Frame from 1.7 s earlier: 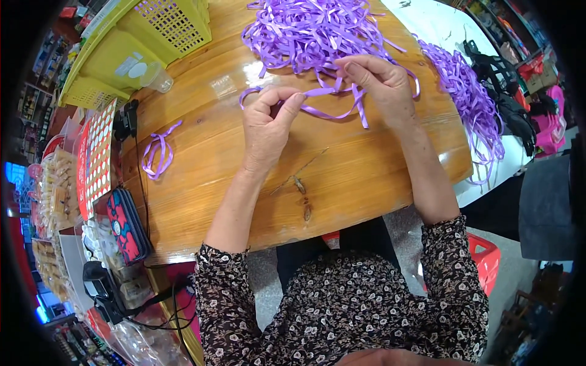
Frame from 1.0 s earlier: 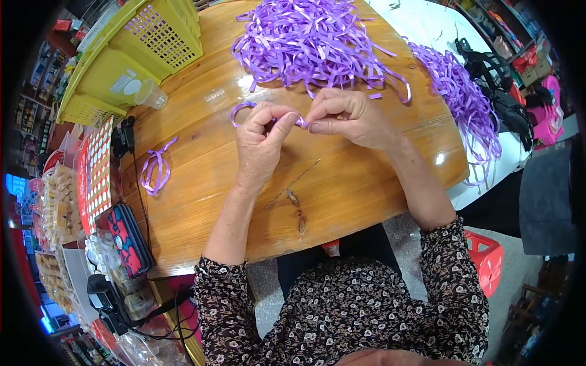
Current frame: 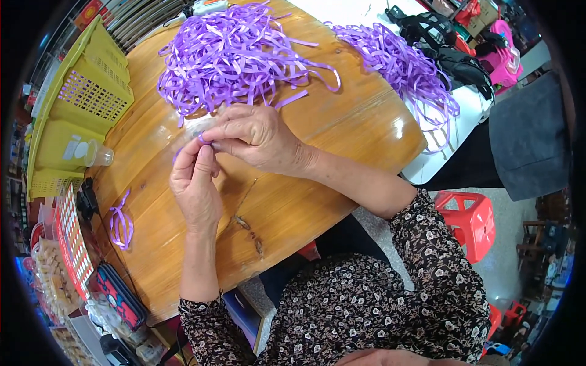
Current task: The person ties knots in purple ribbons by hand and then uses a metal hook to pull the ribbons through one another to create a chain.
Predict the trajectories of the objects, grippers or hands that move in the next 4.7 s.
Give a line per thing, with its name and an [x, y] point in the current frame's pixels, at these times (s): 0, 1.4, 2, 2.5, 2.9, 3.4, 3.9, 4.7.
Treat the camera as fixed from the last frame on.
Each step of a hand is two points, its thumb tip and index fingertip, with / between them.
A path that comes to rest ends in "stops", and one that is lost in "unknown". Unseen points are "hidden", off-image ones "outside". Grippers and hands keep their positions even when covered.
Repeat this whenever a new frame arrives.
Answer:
purple satin ribbon: [202, 139] [219, 150] [216, 144] [216, 145] [217, 142] [217, 143] [224, 151] [218, 148]
left hand: [205, 147]/[204, 136] [221, 152]/[224, 149] [216, 145]/[217, 142] [219, 147]/[218, 144] [216, 146]/[216, 143] [210, 146]/[211, 141] [214, 147]/[219, 142] [206, 148]/[210, 145]
right hand: [217, 145]/[208, 137] [234, 150]/[221, 139] [223, 137]/[223, 135] [219, 143]/[217, 137] [221, 135]/[220, 136] [221, 130]/[220, 137] [224, 144]/[211, 136] [232, 139]/[217, 130]

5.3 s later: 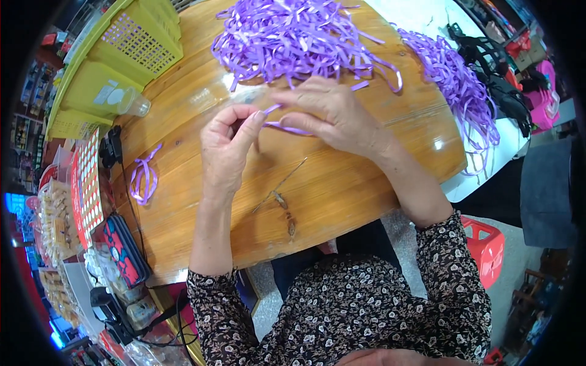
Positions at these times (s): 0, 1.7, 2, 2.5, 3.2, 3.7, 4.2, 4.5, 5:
left hand: [262, 115]/[262, 112] [272, 117]/[273, 109] [269, 120]/[273, 113] [274, 126]/[275, 125] [281, 119]/[279, 118] [274, 120]/[274, 113] [266, 122]/[266, 111] [269, 122]/[269, 111] [276, 123]/[277, 112]
right hand: [290, 121]/[277, 97] [285, 114]/[268, 100] [280, 124]/[266, 110] [294, 131]/[272, 114] [288, 123]/[282, 106] [293, 107]/[285, 111] [286, 117]/[280, 106] [290, 118]/[283, 105] [295, 115]/[292, 106]

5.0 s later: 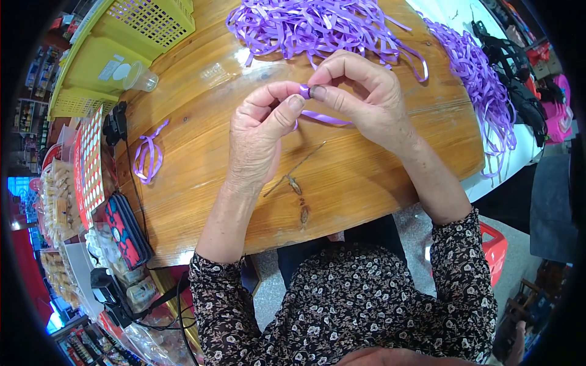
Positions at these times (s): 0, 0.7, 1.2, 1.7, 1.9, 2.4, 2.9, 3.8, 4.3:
purple satin ribbon: [305, 93] [303, 96] [307, 101] [305, 104] [299, 106] [290, 101] [289, 97] [282, 101] [277, 99]
left hand: [297, 101]/[298, 89] [296, 97]/[297, 94] [295, 96]/[296, 98] [292, 96]/[292, 98] [288, 98]/[288, 98] [272, 91]/[272, 91] [272, 94]/[272, 93] [271, 97]/[271, 90] [266, 106]/[269, 96]
right hand: [319, 94]/[316, 84] [319, 90]/[306, 67] [325, 95]/[322, 85] [317, 106]/[307, 78] [319, 105]/[320, 93] [336, 76]/[328, 54] [305, 108]/[302, 88] [304, 110]/[284, 100] [295, 106]/[288, 95]

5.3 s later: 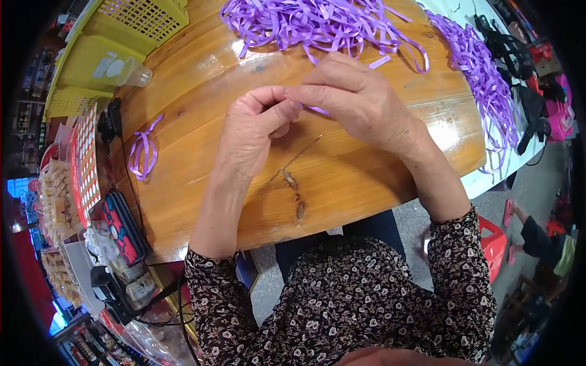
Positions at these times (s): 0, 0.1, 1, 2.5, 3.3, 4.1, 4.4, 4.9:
purple satin ribbon: [304, 105] [300, 101] [295, 90] [299, 91] [302, 100] [296, 100] [293, 99] [261, 98]
left hand: [295, 101]/[297, 99] [298, 99]/[300, 99] [290, 93]/[288, 83] [289, 99]/[291, 88] [292, 100]/[291, 92] [287, 97]/[283, 90] [281, 92]/[279, 85] [234, 73]/[231, 72]
right hand: [313, 106]/[299, 91] [314, 106]/[301, 86] [306, 82]/[305, 85] [314, 91]/[311, 82] [318, 101]/[310, 84] [313, 101]/[311, 83] [318, 92]/[322, 81] [352, 66]/[365, 64]

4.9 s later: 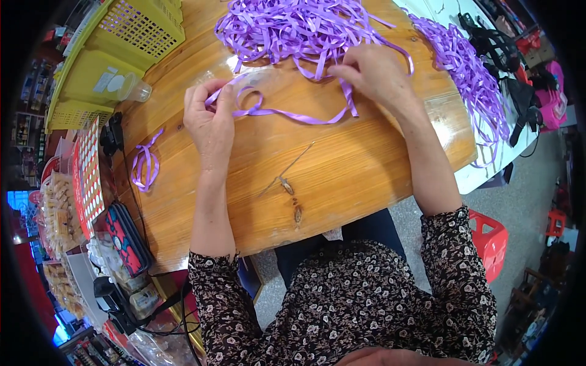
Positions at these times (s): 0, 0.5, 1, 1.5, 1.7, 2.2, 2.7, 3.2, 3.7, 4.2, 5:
purple satin ribbon: [256, 108] [280, 117] [262, 101] [280, 96] [285, 92] [277, 106] [278, 94] [278, 94] [266, 96] [283, 88] [275, 104]
left hand: [231, 86]/[227, 84] [270, 89]/[255, 65] [309, 116]/[306, 109] [264, 95]/[261, 96] [280, 94]/[275, 72] [299, 105]/[302, 102] [282, 97]/[288, 92] [272, 96]/[274, 92] [266, 99]/[266, 92] [285, 101]/[282, 90] [291, 99]/[290, 94]
right hand: [341, 74]/[354, 71] [330, 58]/[333, 66] [344, 58]/[336, 40] [317, 87]/[316, 84] [316, 84]/[313, 79] [328, 63]/[316, 61] [314, 98]/[298, 77] [320, 91]/[316, 84] [287, 111]/[267, 93] [301, 95]/[285, 81] [300, 102]/[294, 88]

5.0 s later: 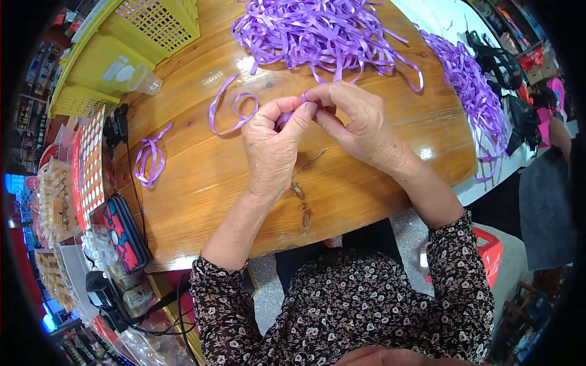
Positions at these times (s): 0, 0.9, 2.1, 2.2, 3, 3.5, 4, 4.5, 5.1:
purple satin ribbon: [293, 110] [306, 117] [310, 106] [311, 106] [306, 103] [313, 103] [309, 101] [319, 104] [290, 118]
left hand: [309, 106]/[307, 101] [310, 116]/[311, 113] [300, 111]/[304, 103] [300, 111]/[304, 103] [301, 111]/[302, 101] [303, 110]/[302, 102] [304, 111]/[302, 103] [312, 113]/[310, 104] [309, 112]/[308, 109]
right hand: [317, 110]/[313, 95] [329, 116]/[314, 103] [327, 102]/[317, 103] [327, 101]/[317, 102] [323, 106]/[319, 100] [327, 97]/[322, 91] [323, 108]/[320, 93] [333, 103]/[332, 96] [328, 120]/[318, 94]

